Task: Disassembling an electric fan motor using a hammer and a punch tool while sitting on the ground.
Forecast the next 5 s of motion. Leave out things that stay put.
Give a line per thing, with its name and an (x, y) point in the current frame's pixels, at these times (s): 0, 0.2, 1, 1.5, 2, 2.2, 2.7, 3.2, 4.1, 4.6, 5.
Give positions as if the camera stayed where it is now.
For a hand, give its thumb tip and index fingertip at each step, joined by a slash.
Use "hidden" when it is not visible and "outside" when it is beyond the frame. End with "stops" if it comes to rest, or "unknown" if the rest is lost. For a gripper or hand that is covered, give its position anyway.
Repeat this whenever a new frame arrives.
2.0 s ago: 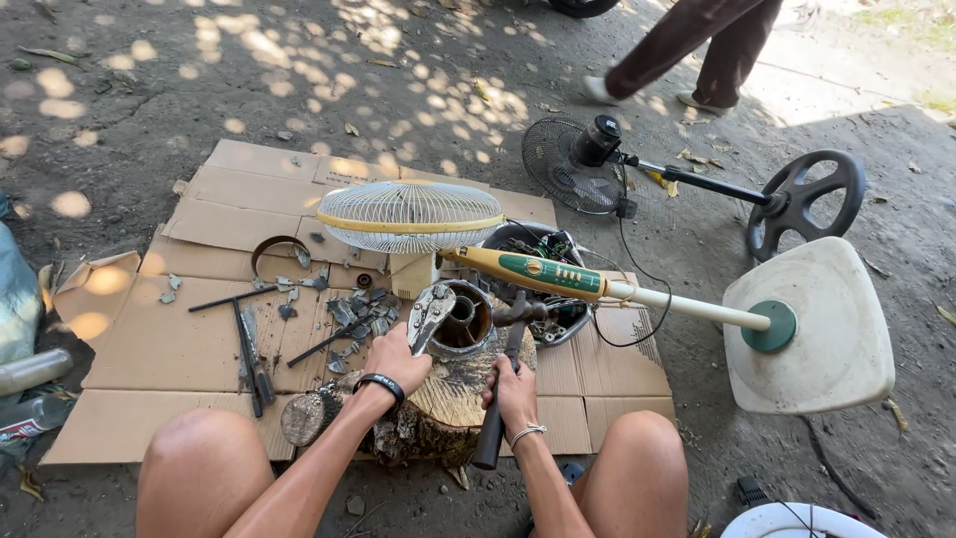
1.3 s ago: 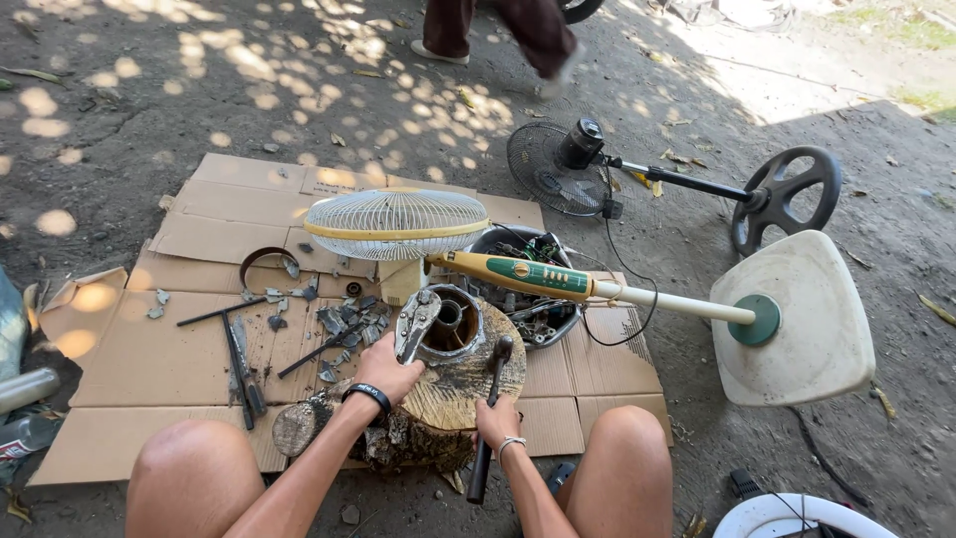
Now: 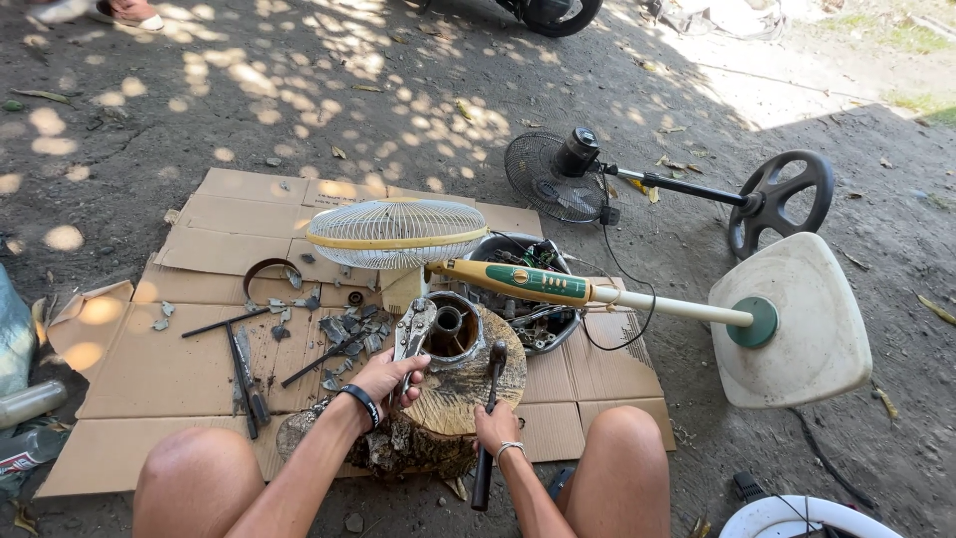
ball-peen hammer: (490, 409) (490, 410) (491, 411) (491, 412) (491, 412) (492, 413) (500, 418) (519, 419) (616, 309) (480, 378) (492, 391)
left hand: (424, 358)/(417, 361) (423, 353)/(414, 366) (427, 368)/(419, 373) (427, 370)/(419, 376) (429, 372)/(421, 378) (425, 371)/(421, 374) (427, 370)/(422, 372) (428, 374)/(423, 379) (431, 377)/(428, 382) (426, 375)/(427, 384) (421, 375)/(422, 384)
right hand: (481, 408)/(484, 417) (482, 408)/(485, 419) (481, 411)/(487, 418) (480, 413)/(487, 418) (480, 415)/(488, 418) (482, 415)/(489, 418) (487, 432)/(485, 436) (502, 423)/(507, 432) (544, 365)/(553, 376) (474, 420)/(481, 423) (483, 428)/(488, 437)

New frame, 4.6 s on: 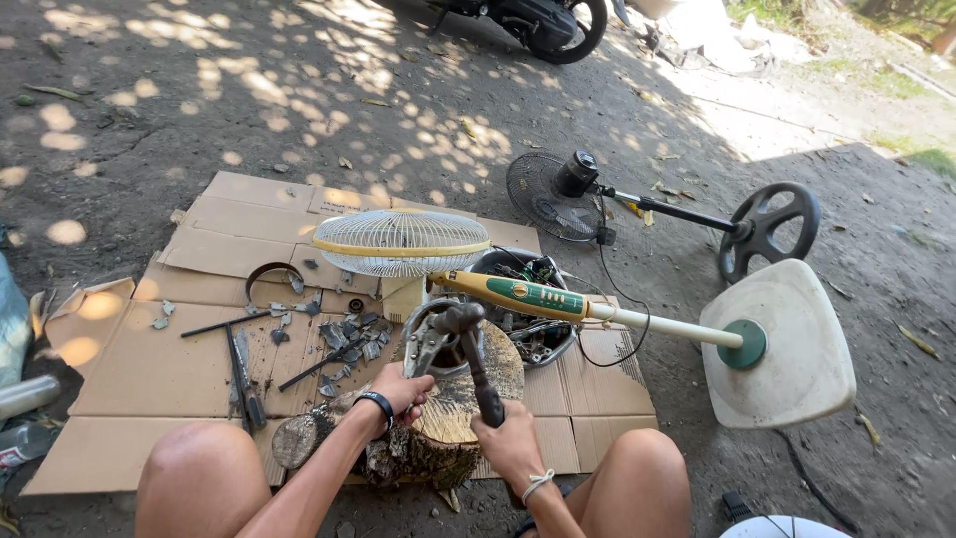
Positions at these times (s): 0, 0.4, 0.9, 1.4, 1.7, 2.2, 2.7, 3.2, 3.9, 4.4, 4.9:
ball-peen hammer: (482, 384) (494, 397) (501, 409) (495, 407) (496, 409) (496, 410) (519, 375) (566, 303) (489, 398) (483, 391) (486, 390)
locking pliers: (421, 347) (419, 350) (420, 339) (424, 334) (422, 327) (426, 334) (428, 333) (429, 337) (425, 339) (442, 355) (420, 331)
left hand: (429, 379)/(430, 388) (424, 379)/(425, 388) (427, 370)/(425, 373) (433, 367)/(429, 369) (433, 360)/(428, 360) (435, 367)/(431, 368) (438, 365)/(430, 368) (438, 371)/(434, 372) (434, 370)/(430, 375) (448, 389)/(444, 392) (428, 361)/(428, 363)
right hand: (475, 426)/(483, 428) (485, 433)/(489, 442) (481, 432)/(488, 437) (477, 432)/(483, 438) (477, 434)/(483, 440) (477, 435)/(482, 439) (499, 414)/(510, 422) (504, 332)/(511, 352) (482, 432)/(484, 433) (471, 417)/(476, 422) (473, 419)/(478, 421)

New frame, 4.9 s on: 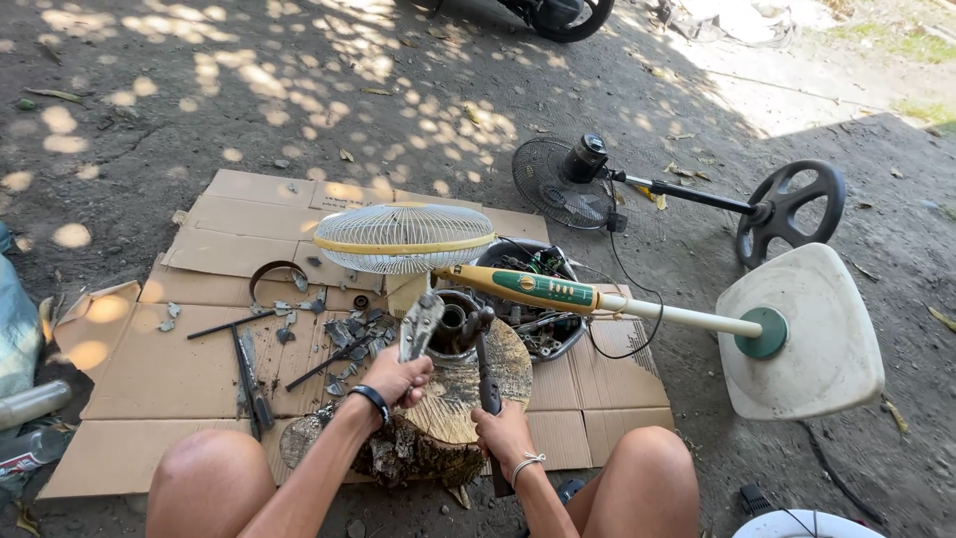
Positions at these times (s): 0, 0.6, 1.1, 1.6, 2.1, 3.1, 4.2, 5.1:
ball-peen hammer: (488, 387) (491, 386) (495, 380) (591, 300) (671, 238) (488, 389) (506, 336) (466, 372)
round metal motor housing: (451, 326) (451, 323) (452, 326) (450, 328) (448, 327) (458, 301) (455, 299) (452, 315)
right hand: (475, 417)/(481, 419) (475, 410)/(480, 417) (481, 412)/(485, 412) (531, 359)/(544, 372) (556, 301)/(565, 320) (491, 432)/(493, 434) (498, 343)/(506, 352) (460, 396)/(470, 395)

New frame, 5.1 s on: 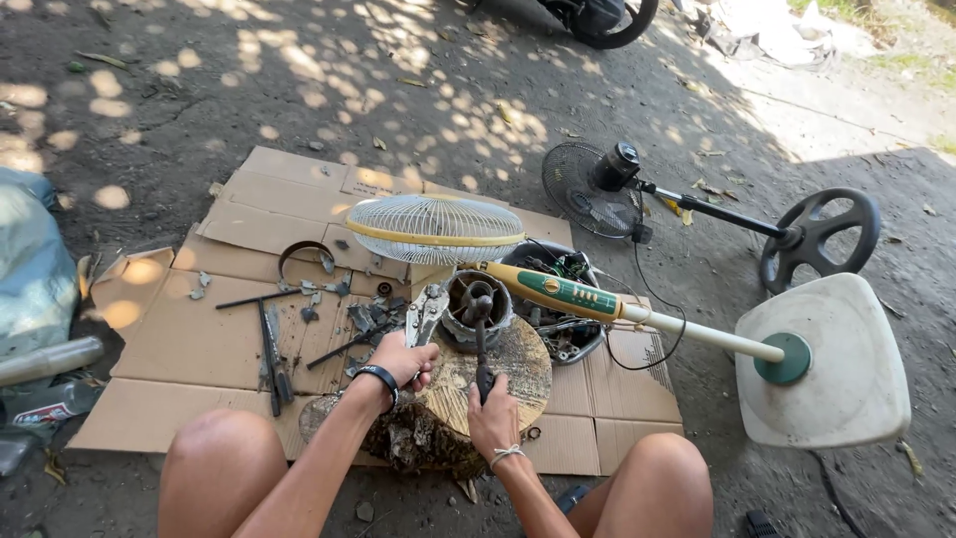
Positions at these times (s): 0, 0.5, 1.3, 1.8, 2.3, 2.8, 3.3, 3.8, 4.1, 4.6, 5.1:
ball-peen hammer: (482, 366) (490, 367) (536, 336) (526, 338) (527, 346) (515, 338) (522, 337) (540, 343) (530, 315) (517, 314) (521, 332)
locking pliers: (423, 318) (419, 321) (400, 316) (417, 322) (413, 329) (388, 317) (407, 334) (396, 308) (389, 294) (422, 324) (407, 344)
round metal motor housing: (475, 308) (474, 311) (470, 336) stops
left hand: (434, 352)/(430, 355) (428, 354)/(425, 360) (416, 348)/(415, 353) (432, 352)/(429, 354) (427, 359)/(424, 360) (407, 338)/(410, 338) (416, 366)/(418, 357) (404, 346)/(406, 341) (399, 337)/(396, 336) (431, 362)/(425, 361) (415, 375)/(415, 369)
right hand: (476, 389)/(485, 389) (489, 392)/(496, 397) (531, 335)/(525, 358) (526, 330)/(517, 354) (531, 339)/(523, 358) (517, 340)/(516, 355) (521, 328)/(525, 348) (537, 349)/(538, 366) (524, 323)/(535, 324) (514, 322)/(522, 322) (528, 342)/(533, 339)

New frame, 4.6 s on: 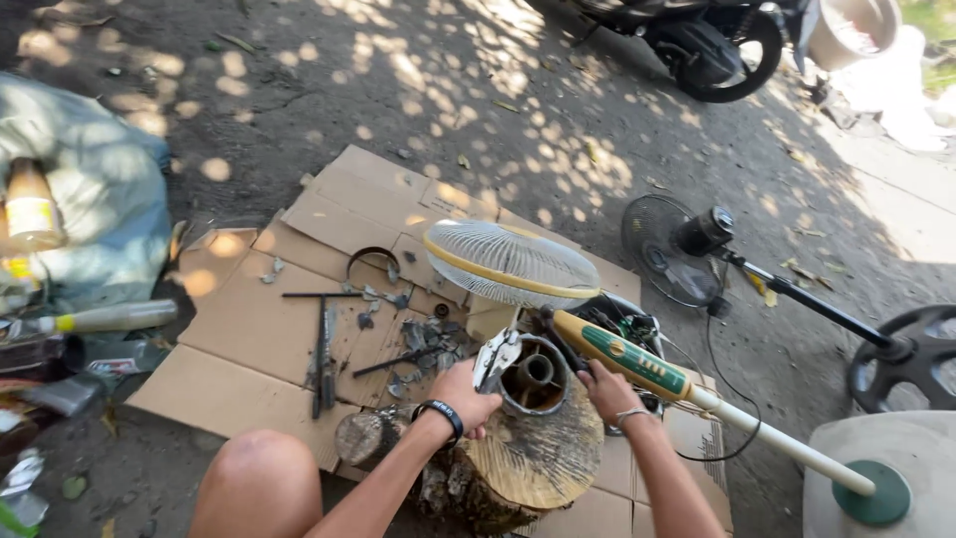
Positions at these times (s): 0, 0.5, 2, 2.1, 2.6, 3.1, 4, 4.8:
ball-peen hammer: (583, 366) (583, 386) (598, 495) (601, 495) (599, 495) (599, 492) (593, 449) (579, 451)
locking pliers: (494, 362) (470, 374) (484, 372) (490, 392) (505, 386) (493, 374) (493, 380) (504, 382)
left hand: (496, 404)/(490, 400) (472, 409)/(472, 401) (474, 408)/(472, 405) (472, 432)/(471, 426) (498, 425)/(496, 416) (487, 416)/(482, 412) (486, 421)/(481, 418) (500, 423)/(497, 419)
right hand: (578, 374)/(585, 376) (589, 400)/(594, 397) (589, 504)/(587, 514) (591, 501)/(589, 515) (586, 499)/(586, 518) (589, 496)/(585, 513) (577, 473)/(592, 469) (580, 487)/(595, 460)

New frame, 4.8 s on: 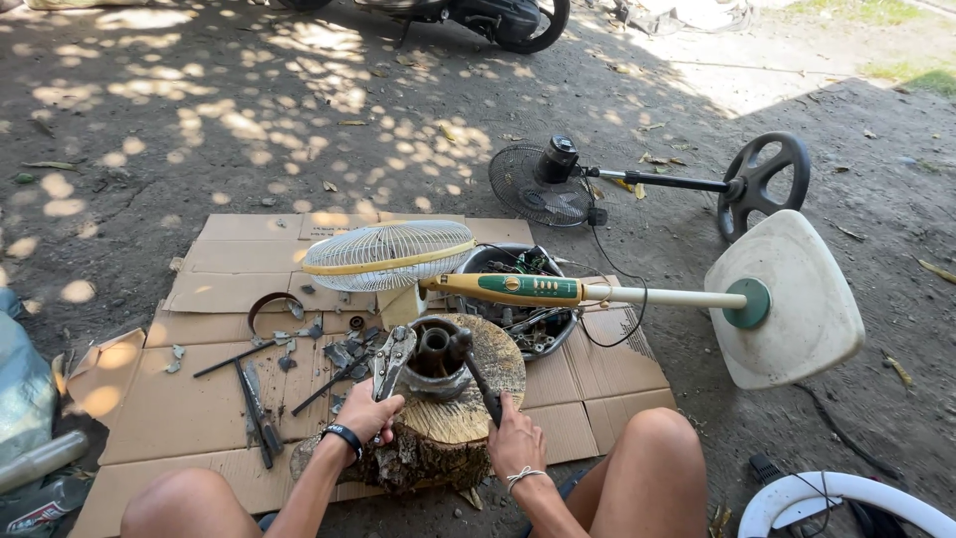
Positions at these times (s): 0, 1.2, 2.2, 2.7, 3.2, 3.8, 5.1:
ball-peen hammer: (487, 393) (467, 413) (472, 420) (464, 421) (471, 422) (452, 429) (473, 423)
locking pliers: (390, 365) (385, 358) (385, 356) (380, 354) (386, 358) (390, 361) (412, 363)
left hand: (400, 401)/(397, 399) (397, 393)/(394, 391) (400, 388)/(395, 386) (395, 388)/(390, 387) (400, 391)/(395, 389) (404, 398)/(400, 394) (419, 405)/(415, 401)
right hand: (498, 423)/(504, 394) (458, 442)/(474, 412) (467, 451)/(475, 422) (453, 435)/(459, 447) (457, 432)/(459, 440) (444, 453)/(449, 457) (460, 434)/(464, 443)

